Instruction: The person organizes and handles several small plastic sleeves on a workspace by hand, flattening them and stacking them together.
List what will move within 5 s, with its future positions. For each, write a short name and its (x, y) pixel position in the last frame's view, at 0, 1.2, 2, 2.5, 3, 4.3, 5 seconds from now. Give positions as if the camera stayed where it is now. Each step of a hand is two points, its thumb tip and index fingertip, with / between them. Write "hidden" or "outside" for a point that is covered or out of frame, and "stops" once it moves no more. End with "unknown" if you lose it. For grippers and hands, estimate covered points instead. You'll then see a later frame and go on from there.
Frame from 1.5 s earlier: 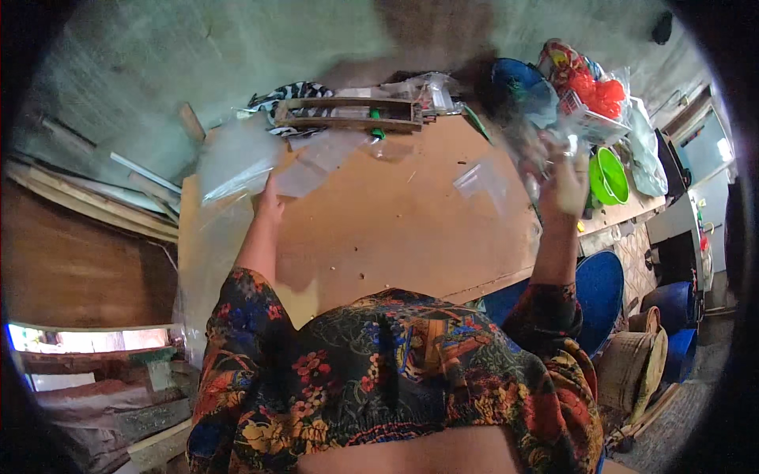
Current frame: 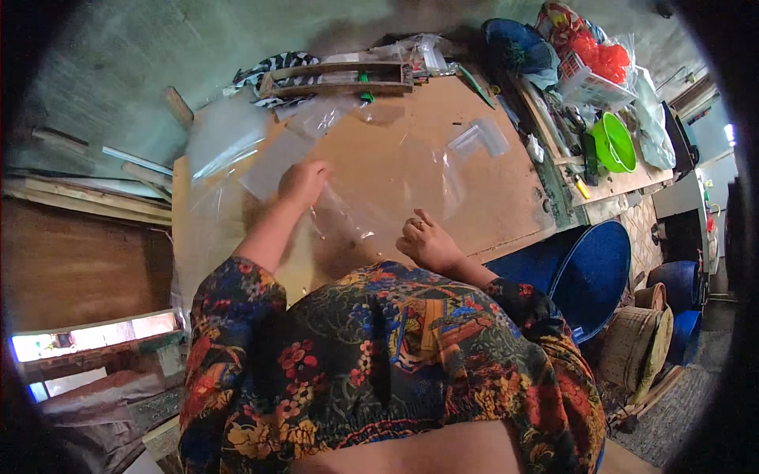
large clear plastic sleeve: (377, 213) (368, 222) (408, 225) stops
small dark stick: (547, 205) (547, 205) (547, 205) (547, 205) (547, 205) (547, 204) (428, 194)
small clear plastic sleeve: (464, 142) (460, 144) (431, 200) (426, 198) stops
left hand: (329, 170)/(324, 173) (325, 256)/(322, 221) (406, 216)/(409, 197) (409, 209)/(410, 193) (410, 213)/(409, 186) (410, 212)/(406, 183) (405, 218)/(409, 183)
right hand: (406, 250)/(405, 246) (436, 171)/(435, 165) (455, 218)/(449, 205) (438, 223)/(437, 204) (438, 223)/(437, 201) (547, 208)/(549, 211) (434, 203)/(434, 200)

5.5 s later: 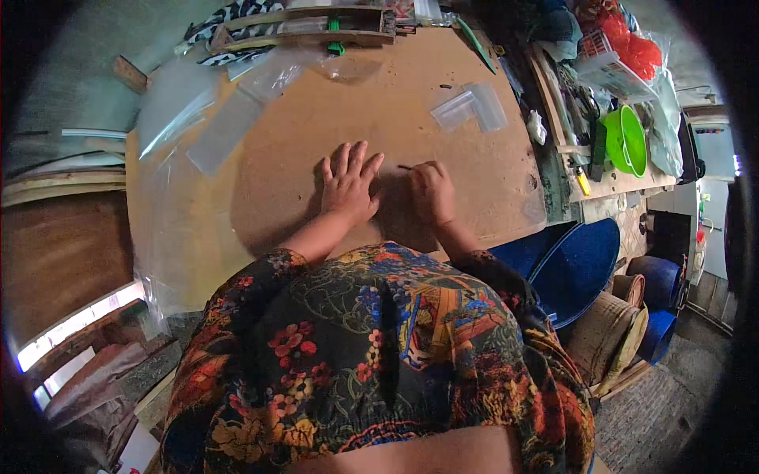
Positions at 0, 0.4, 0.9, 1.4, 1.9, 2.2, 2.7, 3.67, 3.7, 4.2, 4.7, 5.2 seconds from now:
small dark stick: (406, 167) (529, 179) (525, 181) (521, 179) (417, 177) (421, 181) (421, 169) (418, 164) (415, 166) (397, 175) (432, 159) (522, 185)
left hand: (373, 194)/(379, 155) (377, 189)/(372, 149) (375, 191)/(378, 170) (372, 195)/(379, 174) (371, 189)/(378, 165) (373, 192)/(381, 168) (379, 188)/(380, 164) (374, 189)/(381, 164) (374, 189)/(381, 164) (370, 192)/(382, 160) (375, 191)/(382, 161) (380, 197)/(382, 176)
right hand: (413, 175)/(414, 170) (528, 183)/(525, 181) (524, 184)/(524, 181) (519, 181)/(520, 178) (423, 177)/(420, 162) (428, 182)/(427, 169) (429, 171)/(428, 158) (426, 169)/(424, 157) (424, 171)/(421, 159) (404, 181)/(401, 170) (437, 170)/(438, 160) (522, 187)/(524, 182)

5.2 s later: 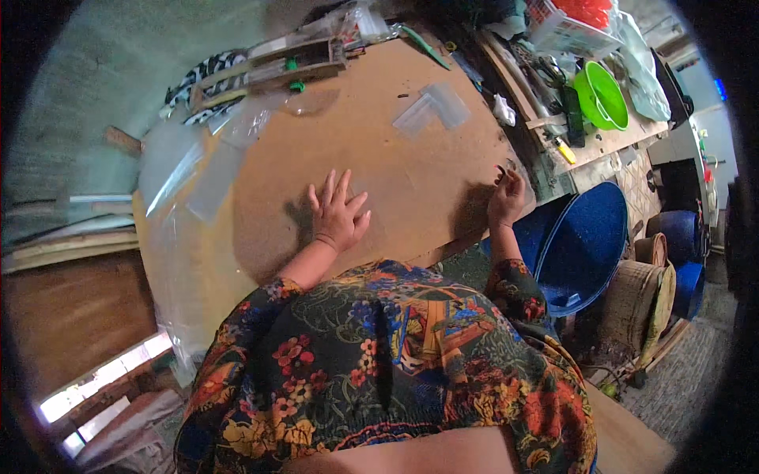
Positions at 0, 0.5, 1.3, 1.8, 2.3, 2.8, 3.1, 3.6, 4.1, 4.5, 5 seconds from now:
small dark stick: (500, 172) (490, 168) (486, 172) (497, 163) (398, 82) (412, 78) (430, 69) (405, 115) (292, 222) (280, 228) (252, 240)
small clear plastic sleeve: (412, 115) (414, 110) (405, 109) (371, 124) (341, 155) (234, 232) (230, 263) (231, 272) (225, 269) (224, 266) hidden
left hand: (364, 215)/(362, 195) (403, 131)/(399, 115) (393, 118)/(386, 114) (365, 114)/(355, 116) (331, 155)/(323, 157) (232, 231)/(233, 232) (226, 261)/(215, 261) (229, 276)/(228, 265) (234, 268)/(222, 249) (235, 264)/(229, 247) (236, 267)/(227, 253)
right hand: (505, 175)/(506, 169) (489, 178)/(491, 171) (481, 183)/(483, 175) (484, 172)/(492, 161) (382, 116)/(393, 84) (411, 97)/(412, 75) (419, 89)/(428, 65) (393, 134)/(403, 106) (301, 242)/(288, 225) (290, 247)/(280, 233) (260, 250)/(256, 245)

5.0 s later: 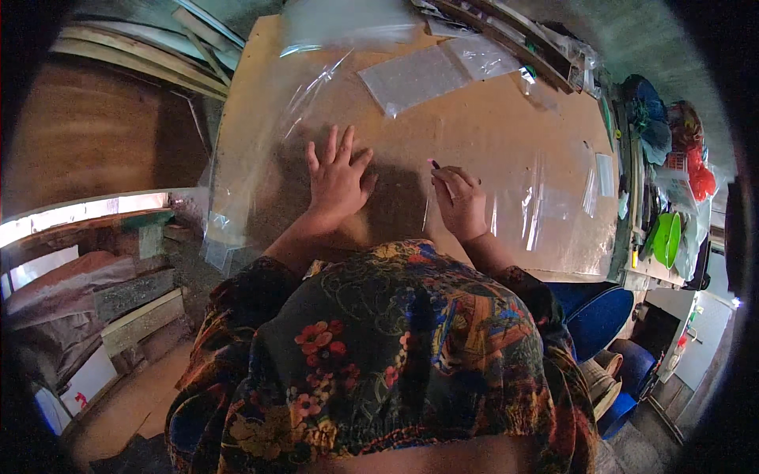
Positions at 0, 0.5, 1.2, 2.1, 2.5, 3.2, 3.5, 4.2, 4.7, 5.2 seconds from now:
large clear plastic sleeve: (433, 199) (433, 199) (433, 199) (433, 199) (433, 199) (433, 199) (433, 199) (387, 182) (263, 149) (279, 143)
small dark stick: (435, 165) (420, 158) (397, 158) (388, 161) (486, 146) (604, 261) (600, 250) hidden hidden hidden
left hand: (370, 175)/(369, 153) (373, 170)/(381, 143) (375, 175)/(374, 145) (376, 180)/(373, 148) (375, 177)/(375, 145) (410, 231)/(425, 210) (419, 219)/(424, 210) (394, 211)/(398, 186) (208, 210)/(208, 198) (272, 308)/(266, 294)
right hand: (438, 180)/(437, 172) (426, 172)/(424, 164) (409, 169)/(405, 157) (398, 171)/(393, 161) (492, 159)/(493, 152) (602, 260)/(606, 260) (598, 250)/(600, 250) (475, 195)/(465, 181) (301, 93)/(296, 91) (338, 137)/(329, 129)

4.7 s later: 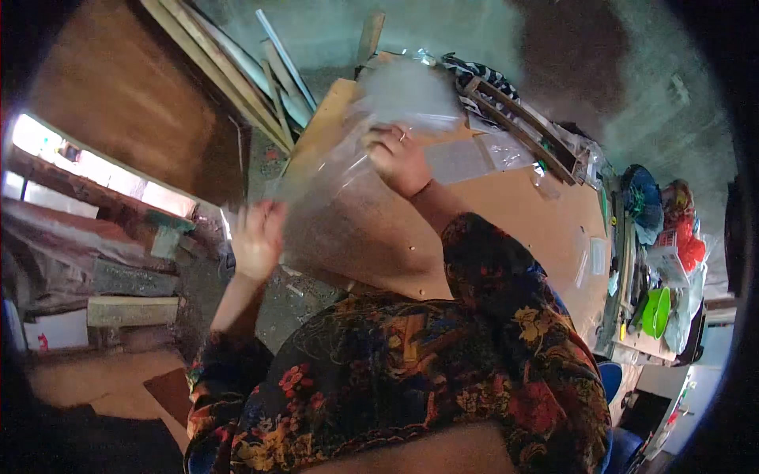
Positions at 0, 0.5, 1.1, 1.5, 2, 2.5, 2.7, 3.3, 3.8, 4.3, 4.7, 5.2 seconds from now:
large clear plastic sleeve: (320, 190) (336, 188) (336, 188) (336, 188) hidden hidden hidden hidden hidden hidden hidden hidden
stack of long clear plastic sleeves: (468, 158) (468, 158) (468, 158) (466, 156) (483, 176) (467, 229) (480, 166) (487, 201) (459, 187) stops
large clear plastic sleeve: hidden hidden hidden hidden hidden (559, 245) (636, 228) (616, 261) (592, 278) (566, 285) (570, 301) (570, 268)
left hand: (276, 216)/(281, 206) (280, 333)/(277, 320) (298, 344)/(291, 334) (301, 342)/(293, 333) (351, 288)/(347, 276) (442, 214)/(445, 217) (443, 151)/(441, 160) (512, 277)/(525, 240) (567, 245)/(568, 259) (525, 263)/(506, 251) (530, 281)/(518, 284) (505, 221)/(495, 220)
right hand: (376, 151)/(375, 148) (383, 197)/(377, 189) (426, 186)/(432, 169) (430, 188)/(430, 178) (457, 189)/(461, 189) (553, 229)/(555, 232) (637, 235)/(638, 242) (633, 259)/(638, 248) (621, 266)/(624, 261) (577, 283)/(588, 278) (533, 283)/(538, 274) (520, 310)/(521, 306)

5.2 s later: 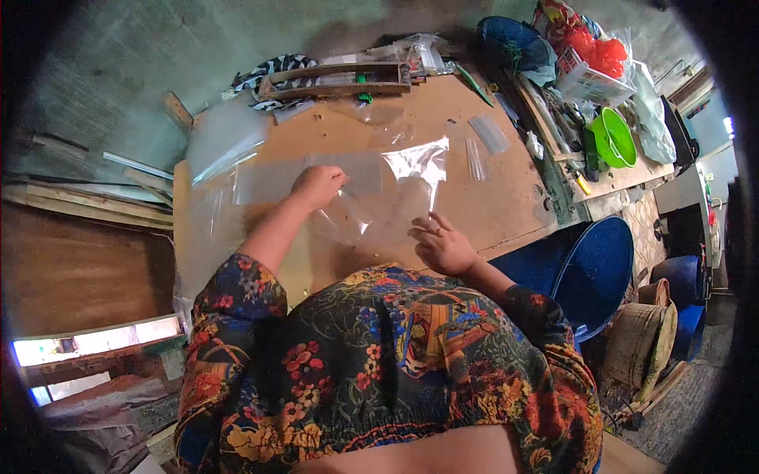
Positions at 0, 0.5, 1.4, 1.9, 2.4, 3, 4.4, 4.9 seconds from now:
large clear plastic sleeve: (385, 190) (385, 211) (394, 214) (426, 218) stops
small clear plastic sleeve: (476, 159) (476, 159) (476, 159) (473, 156) (469, 189) (406, 201) (443, 198) (438, 193)
left hand: (347, 179)/(340, 185) (374, 228)/(371, 206) (358, 240)/(351, 208) (347, 240)/(344, 207) (446, 191)/(445, 188) (399, 201)/(396, 208) (419, 202)/(430, 182) (429, 204)/(427, 190)
right hand: (418, 250)/(418, 245) (392, 256)/(384, 247) (437, 170)/(438, 157) (470, 178)/(473, 169) (476, 186)/(472, 191) (481, 186)/(479, 189) (444, 231)/(434, 219) (446, 200)/(446, 185)

